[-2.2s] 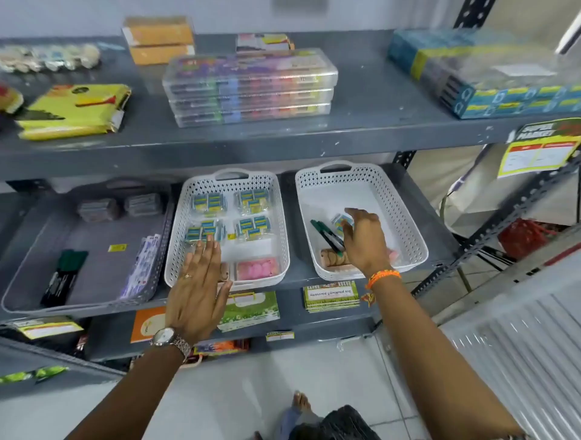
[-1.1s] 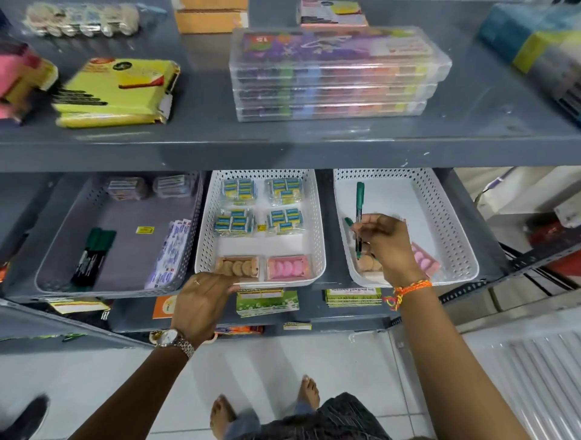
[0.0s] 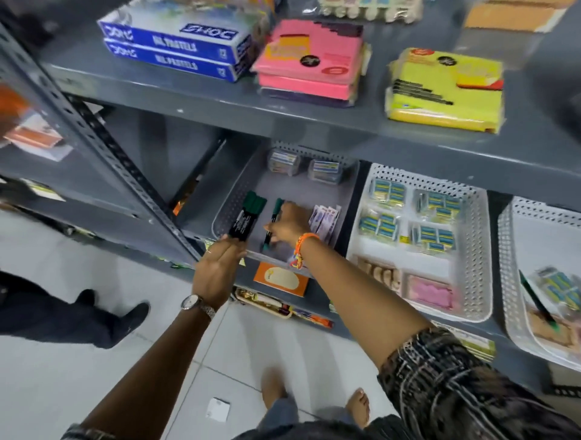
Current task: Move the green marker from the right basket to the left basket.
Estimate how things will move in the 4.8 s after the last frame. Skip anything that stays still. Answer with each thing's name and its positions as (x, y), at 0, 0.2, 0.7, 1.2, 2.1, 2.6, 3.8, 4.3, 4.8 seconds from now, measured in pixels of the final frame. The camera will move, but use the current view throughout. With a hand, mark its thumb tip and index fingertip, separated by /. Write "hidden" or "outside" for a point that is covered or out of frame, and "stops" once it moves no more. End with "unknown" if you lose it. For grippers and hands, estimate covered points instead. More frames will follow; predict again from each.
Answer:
green-capped black marker: (272, 223) (260, 225) stops
green-capped black marker: (537, 300) (537, 300) (537, 300) (545, 289) (560, 268) (489, 255) (266, 223) stops
left hand: (239, 254)/(242, 249) (240, 256)/(244, 249) (253, 254)/(255, 250) (295, 270)/(296, 263) (297, 270)/(299, 264) (296, 272)/(298, 262) (244, 257)/(254, 250) (283, 265)/(286, 256) (315, 273)/(315, 260)
right hand: (265, 229)/(277, 224) (253, 230)/(270, 213) (288, 215)/(290, 214) (492, 255)/(491, 250) (546, 278)/(552, 272) (475, 268)/(489, 259) (259, 238)/(268, 234) (339, 224)/(343, 219) (550, 313)/(554, 295)

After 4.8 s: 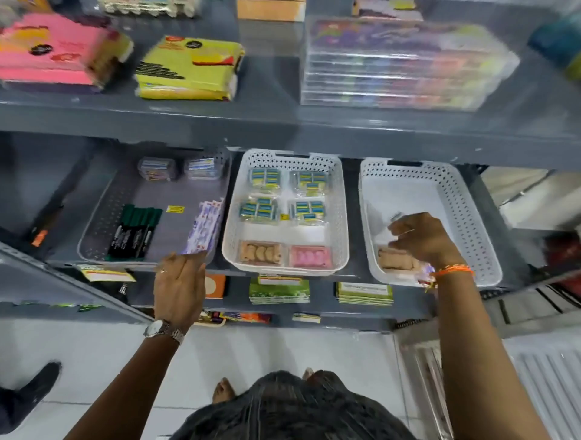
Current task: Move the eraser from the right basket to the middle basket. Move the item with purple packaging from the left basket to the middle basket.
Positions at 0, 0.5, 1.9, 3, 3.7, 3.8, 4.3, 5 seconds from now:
tan biscuit eraser pack: (398, 259) (396, 259) (257, 249) stops
long purple and white packet: (427, 246) (427, 246) (427, 246) (431, 245) (421, 229) (415, 218) (355, 215) (195, 227)
left hand: (198, 266)/(200, 254) (199, 264)/(202, 256) (197, 268)/(203, 251) (197, 263)/(203, 252) (199, 264)/(201, 252) (197, 264)/(201, 252) (199, 267)/(204, 253) (159, 265)/(160, 261)
right hand: (392, 247)/(395, 233) (406, 276)/(404, 250) (270, 263)/(270, 236) (426, 253)/(444, 252) (414, 233)/(419, 236) (407, 226)/(410, 228) (348, 228)/(351, 225) (196, 229)/(203, 216)

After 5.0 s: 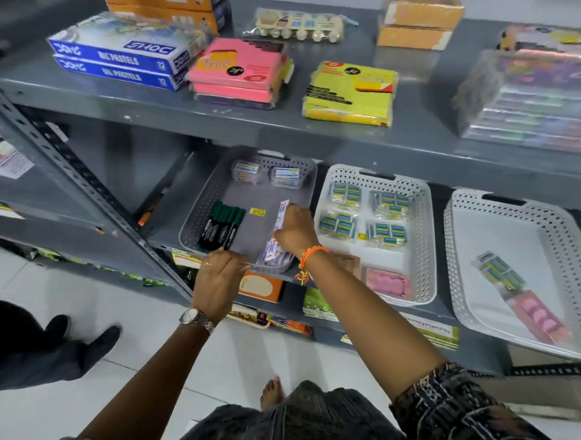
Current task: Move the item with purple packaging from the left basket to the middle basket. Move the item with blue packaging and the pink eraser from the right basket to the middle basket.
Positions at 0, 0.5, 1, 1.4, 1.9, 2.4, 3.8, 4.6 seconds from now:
long purple and white packet: (277, 232) (271, 243) (286, 234) stops
clear pack with blue-green items: (500, 273) (500, 273) (500, 273) (497, 268) (495, 267) (470, 247) (393, 233) (393, 233)
pink eraser pack: (539, 317) (539, 317) (539, 317) (539, 317) (539, 317) (539, 317) (539, 317) (520, 284)
left hand: (244, 264)/(243, 260) (243, 265)/(244, 259) (283, 272)/(284, 257) (286, 270)/(287, 252) stops
right hand: (278, 235)/(285, 224) (285, 238)/(280, 225) (428, 255)/(436, 250) (487, 282)/(509, 274) (483, 277)/(509, 278) (463, 266)/(481, 246) (470, 266)/(486, 241) (517, 302)/(531, 299)

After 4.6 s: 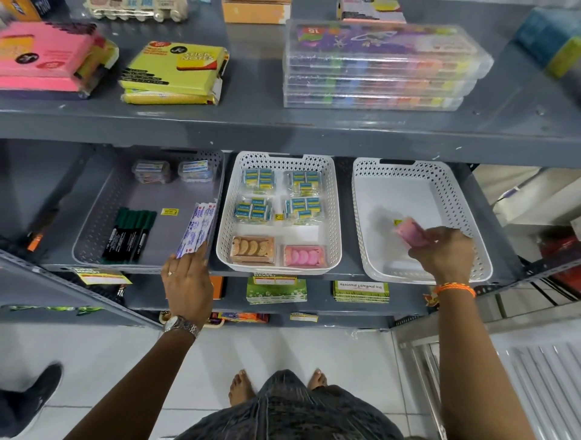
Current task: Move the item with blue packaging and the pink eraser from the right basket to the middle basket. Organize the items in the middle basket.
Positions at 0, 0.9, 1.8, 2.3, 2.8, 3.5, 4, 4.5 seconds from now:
pink eraser pack: (413, 233) (315, 233) (300, 252) (300, 254) (303, 257) (303, 257) (303, 257) hidden
left hand: (199, 264)/(198, 246) (201, 263)/(197, 246) (257, 262)/(265, 240) (262, 259)/(269, 238) (256, 230)/(269, 190) (256, 215)/(261, 184) (146, 224)/(138, 200) (146, 236)/(137, 208)
right hand: (410, 249)/(421, 244) (323, 251)/(318, 224) (307, 266)/(299, 249) (309, 266)/(298, 243) (308, 233)/(303, 200) (308, 229)/(305, 201) (191, 199)/(200, 188) (188, 228)/(196, 206)

